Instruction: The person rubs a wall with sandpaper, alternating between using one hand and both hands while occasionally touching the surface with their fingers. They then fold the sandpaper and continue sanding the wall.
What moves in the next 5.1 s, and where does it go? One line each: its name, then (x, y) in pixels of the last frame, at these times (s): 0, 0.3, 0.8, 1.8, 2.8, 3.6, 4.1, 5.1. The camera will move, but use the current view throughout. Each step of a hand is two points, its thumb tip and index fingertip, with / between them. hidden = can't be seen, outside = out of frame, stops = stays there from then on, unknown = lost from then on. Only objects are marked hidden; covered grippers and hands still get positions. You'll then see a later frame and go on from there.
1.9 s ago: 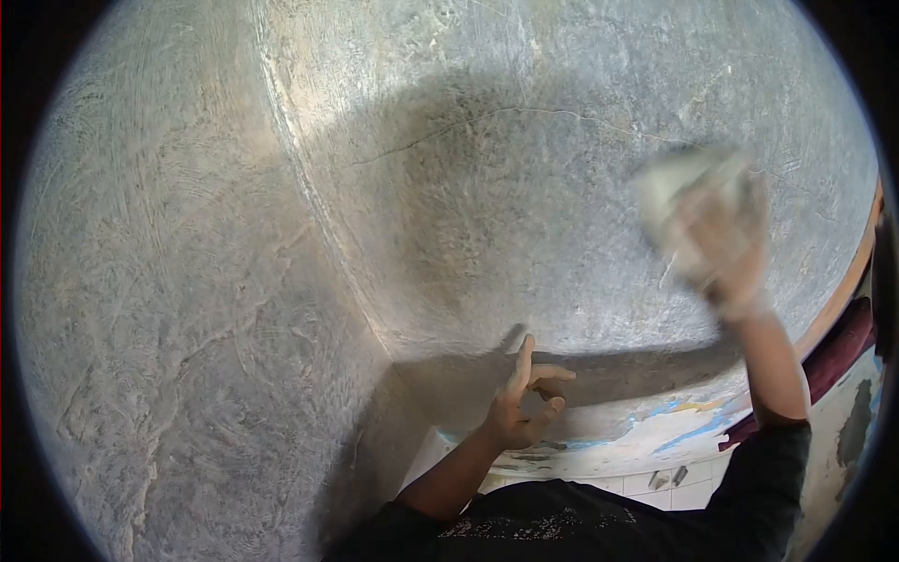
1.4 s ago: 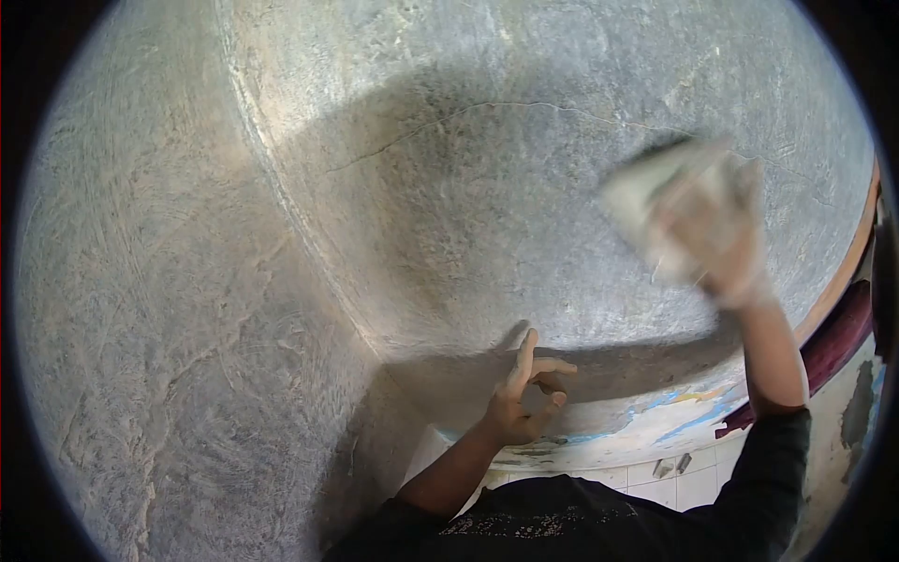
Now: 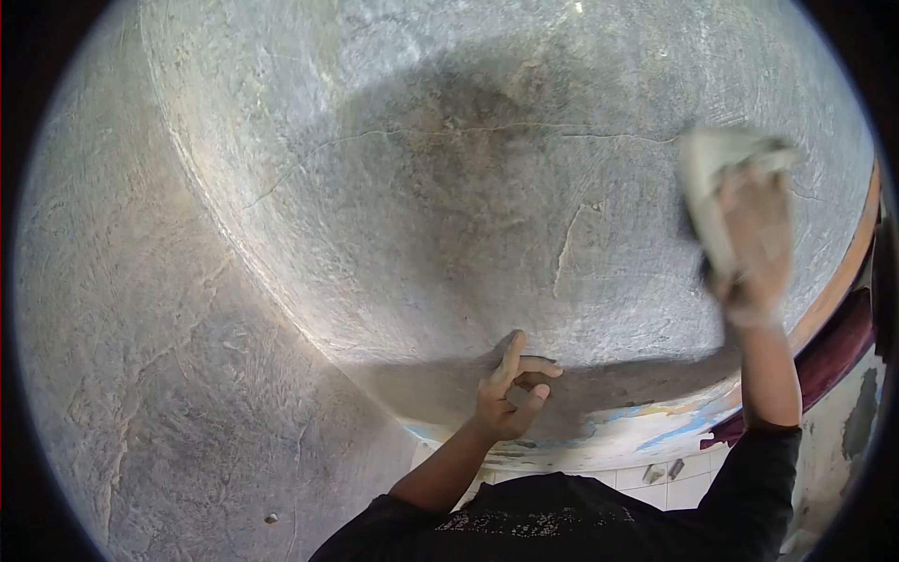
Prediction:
folded off-white sandpaper sheet: (728, 183) (737, 142) (528, 310) (517, 326) (492, 323) (447, 210) (556, 126) (625, 105)
left hand: (542, 386)/(516, 331) (525, 391)/(500, 334) (482, 395)/(491, 376) (486, 393)/(497, 379) (465, 388)/(471, 366) (418, 396)/(417, 369) (438, 403)/(439, 374) (456, 391)/(457, 363)
right hand: (695, 252)/(698, 208) (682, 242)/(677, 203) (563, 317)/(546, 292) (564, 340)/(542, 329) (532, 326)/(508, 304) (471, 288)/(443, 263) (542, 213)/(516, 183) (572, 242)/(546, 199)

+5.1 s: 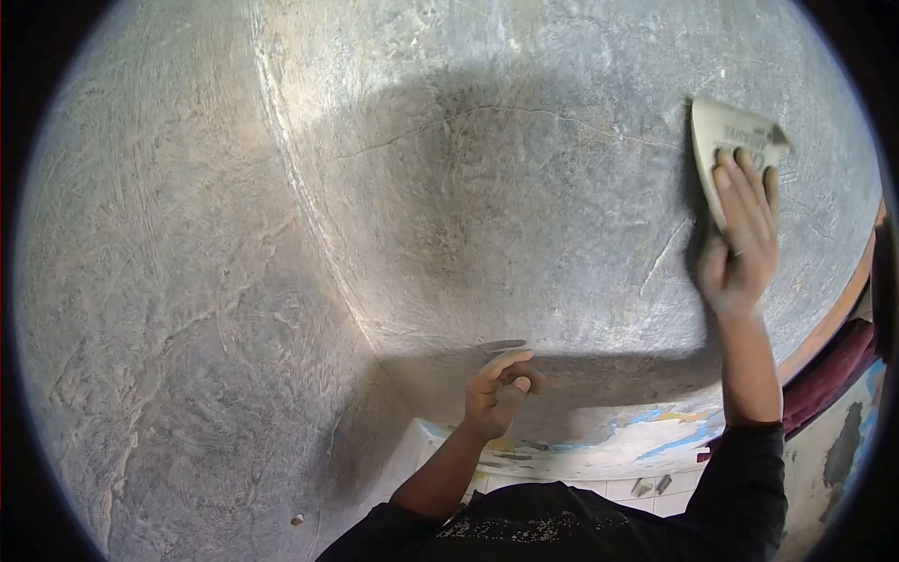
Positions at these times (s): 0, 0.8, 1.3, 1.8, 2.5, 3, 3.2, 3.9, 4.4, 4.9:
folded off-white sandpaper sheet: (732, 152) (560, 241) (591, 179) (531, 299) (561, 310) (647, 219) (592, 314) (584, 323) (707, 175) (615, 311)
left hand: (525, 383)/(530, 355) (484, 386)/(487, 357) (468, 397)/(473, 366) (465, 402)/(469, 373) (484, 394)/(488, 365) (499, 379)/(504, 352) (506, 377)/(509, 349) (516, 373)/(522, 345) (518, 376)/(523, 349) (540, 383)/(548, 354)
right hand: (675, 248)/(661, 210) (621, 216)/(596, 199) (608, 227)/(595, 205) (591, 267)/(577, 250) (607, 300)/(583, 275) (633, 280)/(622, 252) (620, 302)/(602, 290) (609, 320)/(596, 306) (676, 257)/(664, 228) (640, 334)/(626, 310)

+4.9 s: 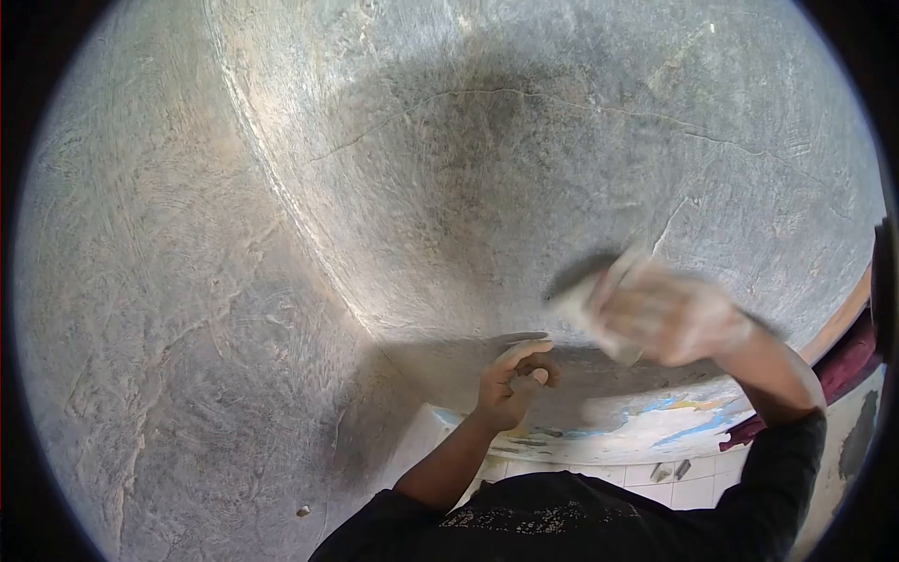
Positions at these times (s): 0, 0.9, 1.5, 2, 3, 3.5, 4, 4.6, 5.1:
folded off-white sandpaper sheet: (612, 301) (758, 169) (676, 346) (658, 397) (605, 300) (586, 301) (563, 302) (567, 291) (620, 312)
left hand: (539, 375)/(547, 344) (567, 382)/(575, 351) (611, 393)/(610, 348) (677, 430)/(687, 383) (636, 314)/(622, 281) (610, 317)/(598, 283) (602, 319)/(583, 283) (616, 314)/(598, 280) (618, 336)/(610, 300)
right hand: (640, 325)/(625, 299) (719, 266)/(723, 221) (688, 374)/(685, 358) (661, 387)/(654, 384) (672, 409)/(671, 407) (704, 391)/(692, 402) (713, 387)/(687, 405) (702, 391)/(671, 405) (686, 399)/(650, 406)

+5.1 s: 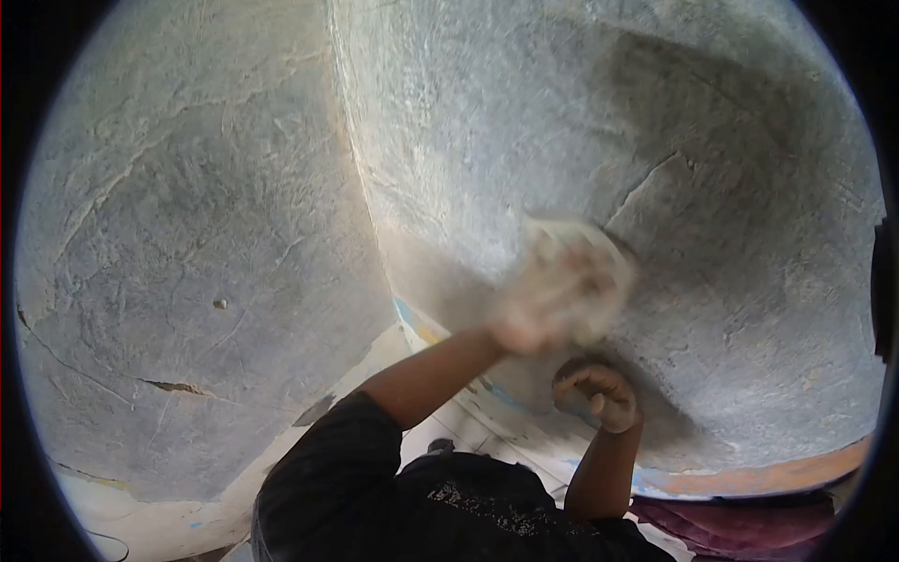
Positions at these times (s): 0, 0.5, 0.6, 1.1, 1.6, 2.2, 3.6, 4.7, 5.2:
folded off-white sandpaper sheet: (579, 267) (632, 316) (627, 312) (674, 368) (632, 364) (661, 373) (530, 267) (530, 289) (459, 213)
left hand: (564, 291)/(574, 247) (623, 348)/(643, 314) (636, 342)/(652, 307) (660, 384)/(685, 358) (647, 391)/(657, 359) (657, 405)/(677, 375) (549, 313)/(553, 277) (513, 314)/(534, 284) (494, 272)/(511, 234)
right hand: (599, 408)/(561, 391) (652, 441)/(609, 422) (673, 454)/(632, 436) (689, 471)/(652, 466) (699, 469)/(665, 470) (707, 485)/(673, 483) (621, 451)/(557, 430) (525, 391)/(464, 358) (508, 393)/(454, 364)

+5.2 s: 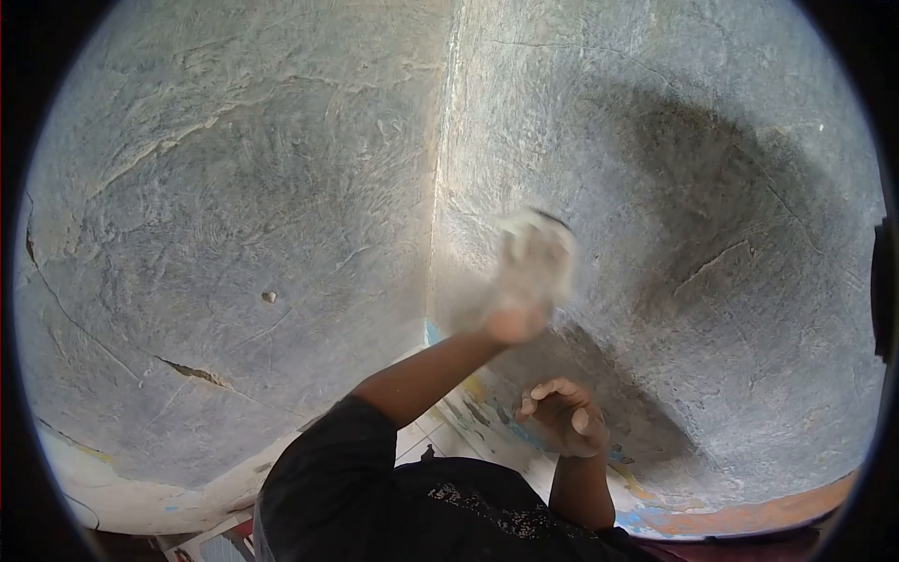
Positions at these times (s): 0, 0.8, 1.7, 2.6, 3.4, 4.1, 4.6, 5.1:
folded off-white sandpaper sheet: (538, 253) (533, 245) (591, 313) (612, 335) (655, 378) (591, 301) (597, 353) (573, 310)
left hand: (562, 312)/(581, 280) (565, 309)/(583, 277) (613, 356)/(618, 322) (637, 373)/(644, 337) (622, 369)/(639, 348) (577, 335)/(604, 315) (566, 344)/(596, 329) (596, 359)/(605, 327)
right hand: (583, 420)/(534, 392) (605, 431)/(557, 406) (695, 478)/(656, 469) (710, 503)/(677, 497) (690, 481)/(649, 468) (641, 465)/(594, 441) (618, 455)/(573, 431) (657, 472)/(617, 454)

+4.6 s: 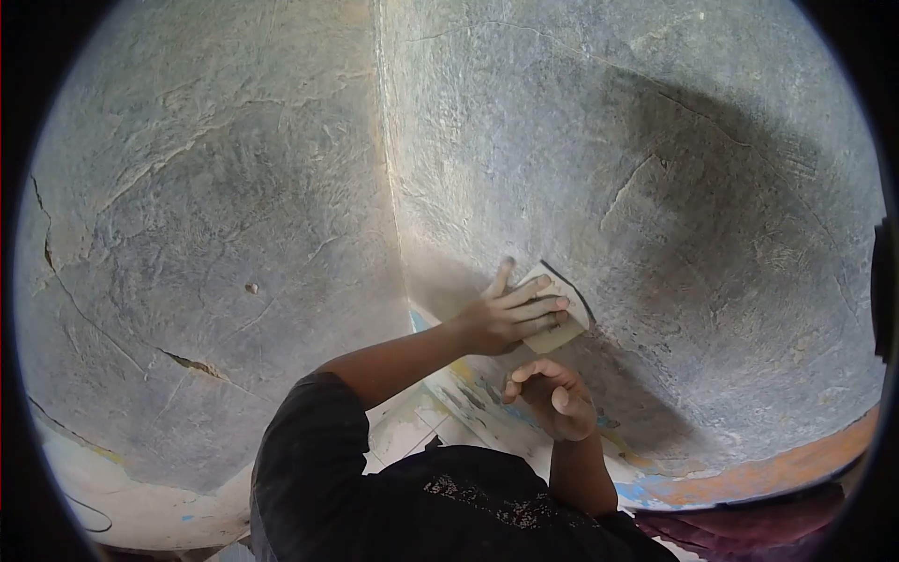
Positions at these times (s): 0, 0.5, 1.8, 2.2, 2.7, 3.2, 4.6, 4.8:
folded off-white sandpaper sheet: (551, 308) (520, 268) (620, 333) (536, 291) (590, 312) (537, 278) (542, 300) (598, 335)
left hand: (520, 302)/(545, 284) (554, 316)/(555, 281) (610, 354)/(613, 319) (570, 326)/(567, 291) (566, 332)/(576, 301) (545, 311)/(557, 276) (583, 344)/(586, 308) (596, 362)/(603, 328)
right hand: (565, 399)/(517, 377) (619, 419)/(572, 402) (706, 446)/(668, 439) (694, 439)/(653, 428) (653, 411)/(600, 396) (611, 389)/(556, 372) (698, 466)/(657, 453) (703, 464)/(664, 453)

